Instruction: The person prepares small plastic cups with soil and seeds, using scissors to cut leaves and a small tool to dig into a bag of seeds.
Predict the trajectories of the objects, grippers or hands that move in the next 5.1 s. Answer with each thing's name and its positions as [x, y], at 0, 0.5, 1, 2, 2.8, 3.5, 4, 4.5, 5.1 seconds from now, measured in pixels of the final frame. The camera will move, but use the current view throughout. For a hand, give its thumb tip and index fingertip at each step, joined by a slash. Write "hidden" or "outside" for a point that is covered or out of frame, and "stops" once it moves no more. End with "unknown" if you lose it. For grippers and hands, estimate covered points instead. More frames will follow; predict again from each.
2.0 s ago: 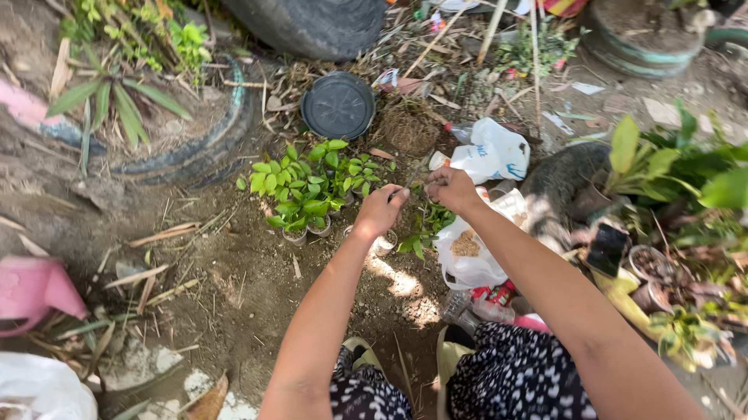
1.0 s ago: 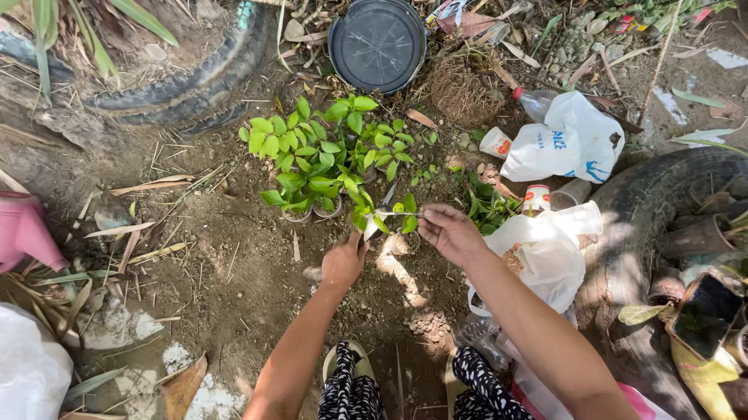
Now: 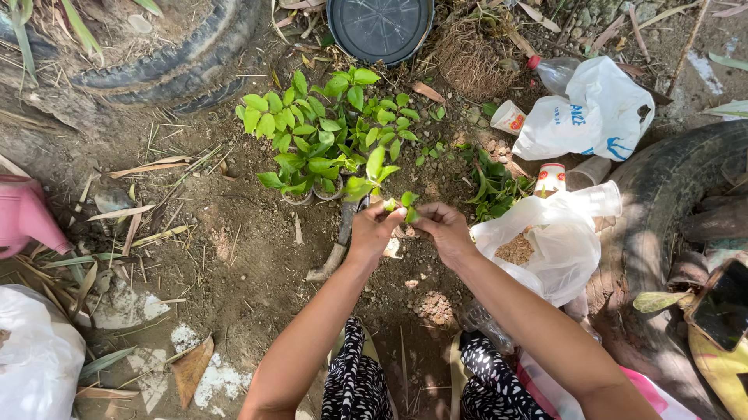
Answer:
leafy green plant cutting: [379, 186] [380, 195] [387, 204] [399, 210] [400, 215] [404, 214] [402, 209] [410, 214] [409, 211]
small plastic cup of soil: [396, 237] [396, 237] [397, 237] [406, 234] [403, 233] [407, 230] stops
left hand: [401, 215]/[401, 213] [389, 215]/[386, 206] [388, 221]/[387, 208] [394, 220]/[395, 216] [391, 227]/[398, 217] [391, 236]/[392, 215] [405, 218]/[393, 205] [414, 241]/[402, 219] [418, 233]/[397, 204]
right hand: [417, 220]/[418, 213] [408, 253]/[419, 209] [397, 245]/[406, 211] [402, 239]/[406, 226] [398, 239]/[404, 222] [426, 229]/[424, 206] [428, 233]/[421, 221] [426, 234]/[426, 220] [427, 228]/[432, 219]

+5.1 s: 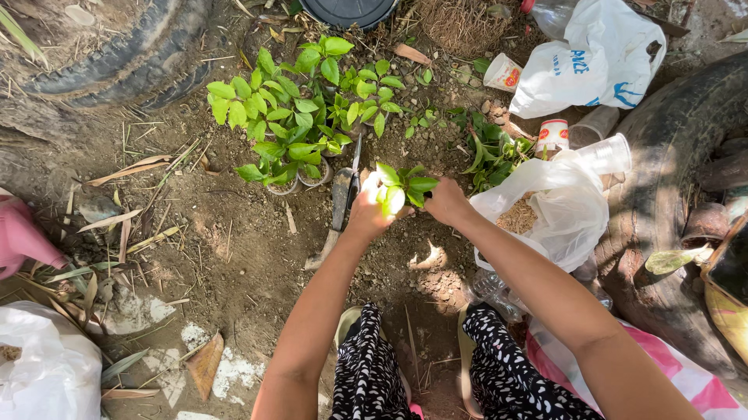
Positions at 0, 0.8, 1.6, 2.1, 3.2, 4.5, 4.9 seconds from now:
leafy green plant cutting: [401, 188] [395, 189] [400, 201] [406, 212] [297, 207] [319, 186] [319, 186]
small plastic cup of soil: [401, 210] [397, 211] [405, 221] hidden [313, 229] [329, 187] [329, 187]
left hand: [412, 211]/[388, 182] [398, 199]/[395, 189] [402, 221]/[396, 199] [402, 231]/[398, 206] [325, 211]/[307, 201] [381, 226]/[345, 212] [490, 230]/[476, 181]
right hand: [425, 202]/[430, 191] [425, 202]/[420, 177] [415, 204]/[409, 204] [409, 214]/[403, 202] [352, 233]/[346, 202] [455, 208]/[463, 176] [567, 193]/[579, 165]

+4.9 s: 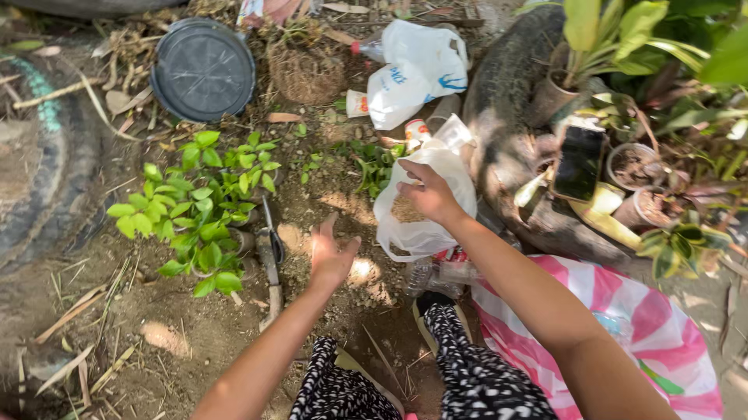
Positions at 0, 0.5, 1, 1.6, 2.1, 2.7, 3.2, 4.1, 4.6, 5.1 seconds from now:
translucent white bag of seeds: [423, 205] [408, 193] [399, 191] [387, 171] [380, 163] [376, 169] [371, 176] [380, 179] [344, 160] [318, 143]
clear plastic bottle: hidden [446, 270] [446, 270] [446, 270] [446, 270] [428, 233] [452, 206] [452, 206] [411, 223] [389, 217]
left hand: [359, 240]/[331, 209] [439, 217]/[430, 190] [439, 219]/[419, 199] [403, 156]/[390, 138] [400, 182]/[389, 167] [387, 192]/[377, 188] [392, 199]/[386, 198] [376, 167]/[375, 158] [329, 115]/[334, 103] [305, 120]/[304, 108]
right hand: [399, 185]/[400, 162] [471, 214]/[467, 205] [464, 250]/[466, 217] [455, 233]/[466, 206] [439, 213]/[446, 195] [410, 239]/[420, 215] [421, 284]/[409, 279] [434, 226]/[435, 221] [419, 221]/[420, 215] [396, 223]/[394, 217]

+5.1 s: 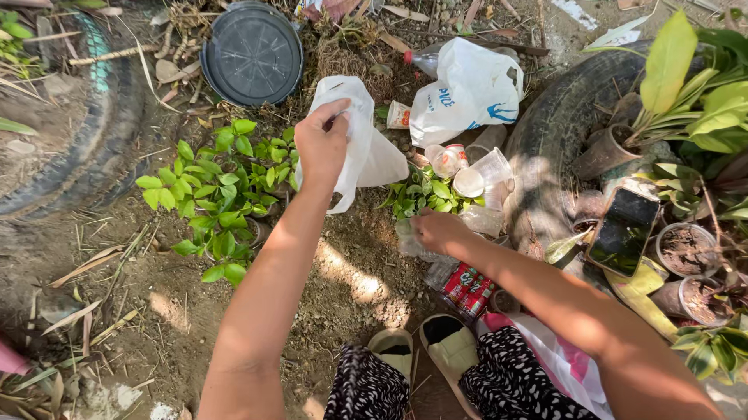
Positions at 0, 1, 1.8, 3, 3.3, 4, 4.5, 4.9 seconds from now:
black-handled scissors: [288, 224] [288, 224] [288, 224] [325, 239] [335, 237] [327, 247] [342, 238] [377, 210]
clear plastic cup: [437, 156] [437, 156] [424, 156] [390, 211] [408, 206] [427, 191] stops
left hand: [346, 116]/[347, 103] [392, 235]/[393, 220] [370, 236]/[371, 224] [331, 267]/[329, 262] [340, 253]/[329, 241] [322, 259]/[331, 257] [364, 255]/[359, 254] [381, 245]/[363, 221]
right hand: [418, 239]/[418, 232] [456, 222]/[457, 204] [445, 178]/[442, 166] [411, 219]/[403, 213] [432, 203]/[415, 203] [452, 189]/[430, 184] stops

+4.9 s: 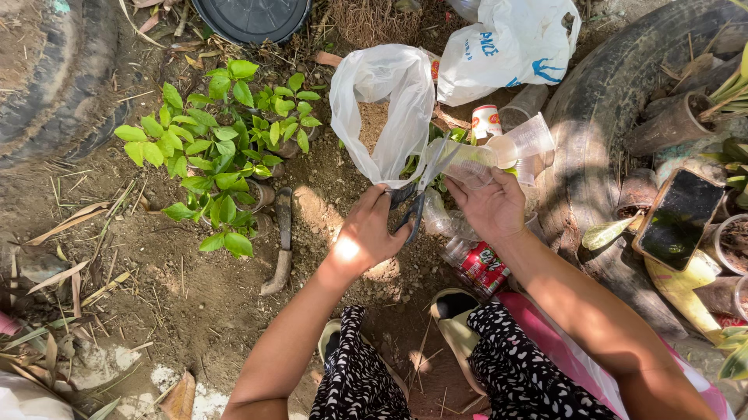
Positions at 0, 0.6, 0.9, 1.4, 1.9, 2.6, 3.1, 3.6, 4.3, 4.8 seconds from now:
black-handled scissors: [417, 190] [422, 189] [422, 188] [424, 189] [426, 193] [434, 209] [434, 206] [434, 206] [428, 202] [364, 198]
clear plastic cup: [459, 162] [463, 163] [464, 161] [463, 162] [472, 172] [476, 184] [468, 184] [466, 184] [462, 181] [442, 180]
left hand: [407, 224]/[386, 195] [411, 219]/[386, 197] [413, 215]/[389, 197] [413, 217]/[402, 206] [407, 229]/[390, 204] [405, 237]/[390, 200] [400, 234]/[383, 193] [397, 231]/[386, 191] [398, 227]/[386, 197] [360, 216]/[353, 200]
right hand: [497, 168]/[474, 157] [501, 171]/[489, 175] [500, 171]/[475, 161] [495, 170]/[473, 167] [504, 168]/[478, 152] [504, 168]/[483, 164] [498, 163]/[483, 158] [491, 162]/[479, 158] [486, 162]/[469, 159] [471, 163]/[452, 162]

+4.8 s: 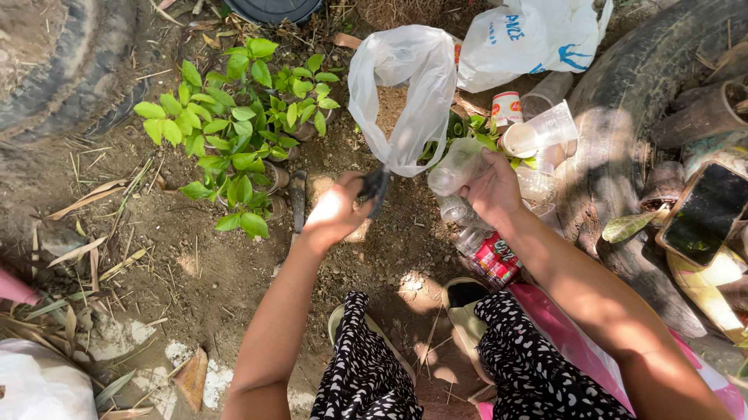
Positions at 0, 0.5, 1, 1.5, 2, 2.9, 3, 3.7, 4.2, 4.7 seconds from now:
black-handled scissors: [376, 186] [335, 176] stops
translucent white bag of seeds: [402, 98] [402, 98] [402, 98] [402, 98] [402, 98] [394, 97] [400, 111] [408, 139] stops
clear plastic cup: [457, 168] [403, 196] [387, 196] [399, 193] [396, 192] [392, 189] [390, 193] [395, 192] [390, 189] [381, 192]
left hand: [372, 203]/[366, 186] [346, 207]/[320, 191] [348, 226]/[342, 215] [382, 166]/[392, 179] [413, 184]/[418, 180] [382, 182]/[382, 168] [380, 185]/[382, 174] [383, 185]/[382, 174] [378, 188]/[379, 173] [368, 193]/[378, 180]
right hand: [487, 152]/[468, 150] [398, 219]/[400, 210] [400, 224]/[394, 209] [417, 213]/[406, 203] [418, 211]/[408, 205] [400, 149]/[391, 124] [424, 156]/[411, 143] [409, 157]/[398, 148] [417, 152]/[410, 141] [377, 191]/[368, 174]

